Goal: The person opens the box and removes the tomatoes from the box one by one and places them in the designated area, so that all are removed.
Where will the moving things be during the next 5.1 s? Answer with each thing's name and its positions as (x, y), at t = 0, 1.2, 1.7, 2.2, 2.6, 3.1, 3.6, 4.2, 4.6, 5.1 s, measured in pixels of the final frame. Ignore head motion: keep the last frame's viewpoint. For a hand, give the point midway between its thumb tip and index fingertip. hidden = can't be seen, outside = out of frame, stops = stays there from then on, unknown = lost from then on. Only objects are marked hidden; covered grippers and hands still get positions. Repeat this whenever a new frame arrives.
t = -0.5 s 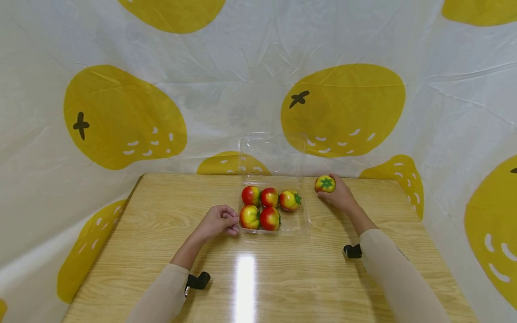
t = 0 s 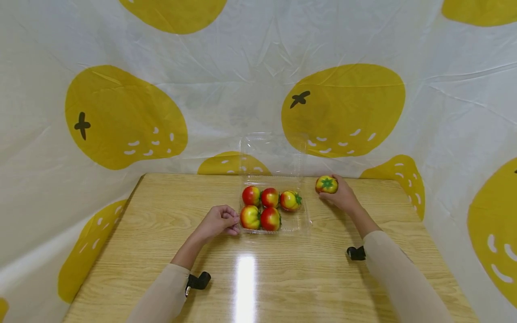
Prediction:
red and yellow tomato: (290, 200) (290, 200) (290, 200) (290, 200) (290, 200) (289, 201) (290, 202) (290, 198) (293, 194) (299, 193)
right hand: (333, 184) (336, 186) (313, 194) (298, 199) (295, 201) (293, 203) (293, 203) (293, 200) (296, 197) (299, 195)

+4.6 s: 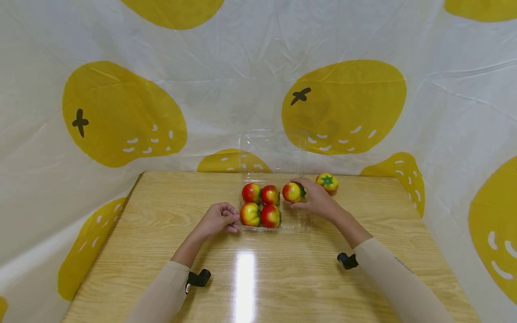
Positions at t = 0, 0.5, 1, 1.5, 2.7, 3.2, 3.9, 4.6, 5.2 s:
red and yellow tomato: (293, 192) (299, 191) (310, 193) (323, 193) (357, 184) stops
right hand: (296, 194) (300, 193) (310, 194) (326, 193) (361, 182) stops

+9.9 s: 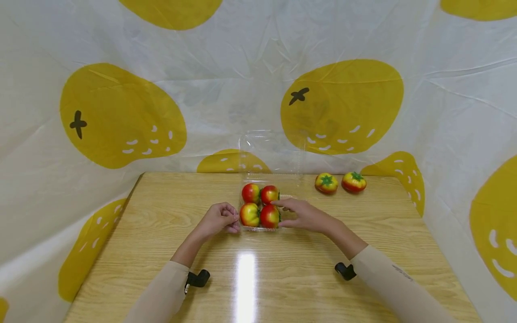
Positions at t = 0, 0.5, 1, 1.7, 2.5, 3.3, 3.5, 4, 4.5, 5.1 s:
red and yellow tomato: (270, 216) (270, 217) (269, 217) (271, 216) (280, 213) (302, 206) (308, 204) (324, 199) (345, 194) (367, 184)
right hand: (280, 215) (274, 217) (273, 217) (273, 216) (283, 214) (305, 207) (310, 205) (327, 200) (346, 192) (370, 183)

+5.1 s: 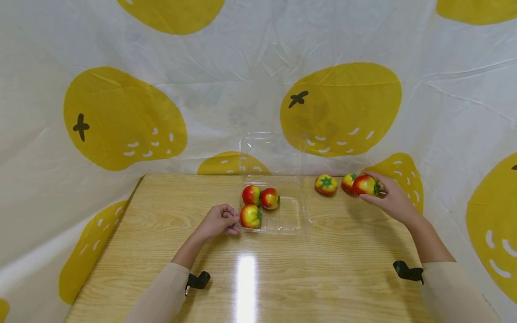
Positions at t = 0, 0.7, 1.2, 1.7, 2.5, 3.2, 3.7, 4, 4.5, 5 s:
red and yellow tomato: (366, 186) (383, 182) (383, 187) stops
right hand: (369, 184) (391, 179) (391, 185) (389, 185) (388, 185) (388, 184) (393, 186) (393, 188) (382, 187) (352, 187)

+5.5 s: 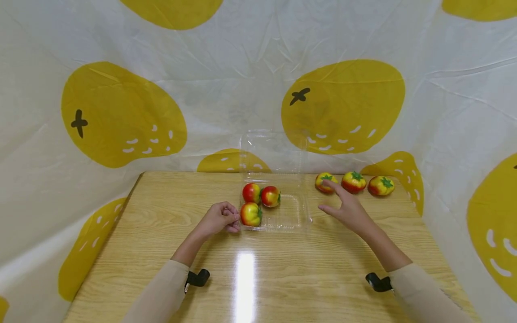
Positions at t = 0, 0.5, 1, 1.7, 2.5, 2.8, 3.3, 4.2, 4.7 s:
right hand: (326, 194) (303, 199) (287, 197) (274, 197) stops

